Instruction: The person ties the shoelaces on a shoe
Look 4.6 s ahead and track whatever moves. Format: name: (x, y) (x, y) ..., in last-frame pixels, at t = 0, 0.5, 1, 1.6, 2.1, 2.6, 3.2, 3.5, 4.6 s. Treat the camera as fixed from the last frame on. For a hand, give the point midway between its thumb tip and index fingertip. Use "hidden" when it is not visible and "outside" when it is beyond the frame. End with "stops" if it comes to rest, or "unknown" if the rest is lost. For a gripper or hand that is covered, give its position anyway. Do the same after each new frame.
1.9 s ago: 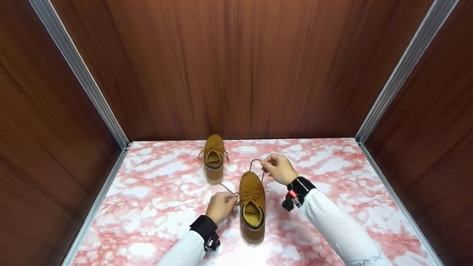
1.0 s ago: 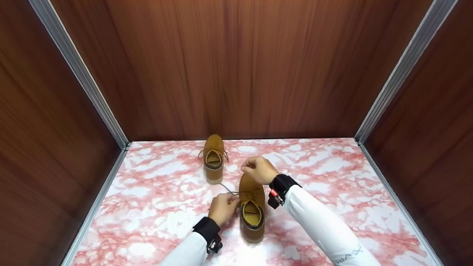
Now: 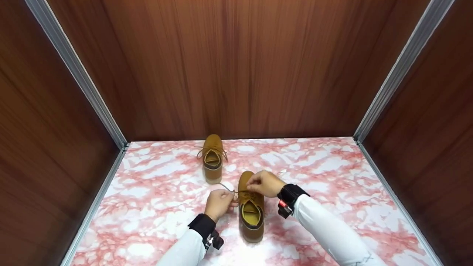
left hand: (238, 193) (238, 192) (238, 196) (226, 190) (228, 191) (228, 195) (225, 194) (225, 193) (224, 189)
right hand: (251, 185) (247, 198) (249, 197) (252, 195) (254, 194) (254, 193) (254, 191) (254, 190) (258, 187)

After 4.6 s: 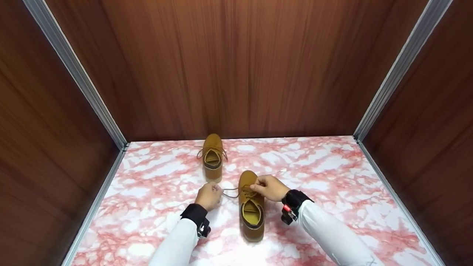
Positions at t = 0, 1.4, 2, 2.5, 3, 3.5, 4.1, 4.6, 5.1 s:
left hand: (225, 189) (245, 195) (257, 207) (243, 188) (247, 192) (251, 192) (255, 193) (251, 191) (247, 191)
right hand: (258, 187) (262, 184) (263, 184) (262, 185) (263, 184) (261, 184) (261, 183) (264, 182) (262, 197)

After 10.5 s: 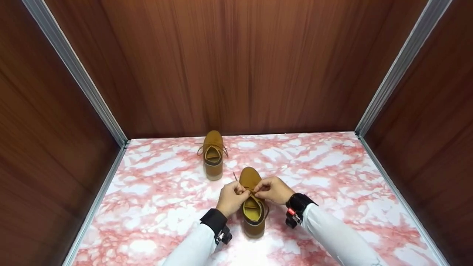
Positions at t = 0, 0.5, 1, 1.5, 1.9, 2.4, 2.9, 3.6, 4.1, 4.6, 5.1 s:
right hand: (258, 192) (262, 187) (267, 193) (262, 190) (258, 185) (255, 188) (256, 182) (258, 179) (260, 184) (260, 180) (265, 183)

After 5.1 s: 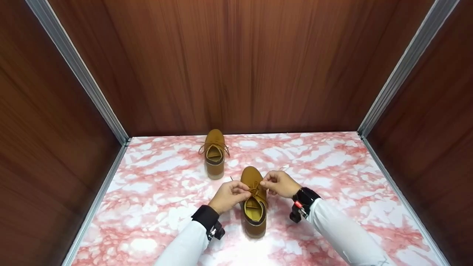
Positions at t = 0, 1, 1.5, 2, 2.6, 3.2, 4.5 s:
left hand: (254, 190) (255, 188) (259, 177) (254, 179) (246, 186) (247, 188) (243, 189)
right hand: (267, 182) (267, 195) (266, 195) (269, 193) (272, 188) (278, 193) (283, 190)

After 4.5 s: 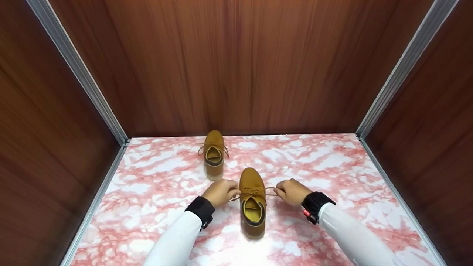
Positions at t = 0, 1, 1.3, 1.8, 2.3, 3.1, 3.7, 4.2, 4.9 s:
left hand: (242, 191) (239, 191) (240, 190) (239, 188) (242, 188) (240, 187) (238, 189) (230, 189) (229, 192)
right hand: (282, 191) (276, 200) (271, 202) (278, 203) (274, 195) (279, 186) (280, 184) (285, 187) (287, 187)

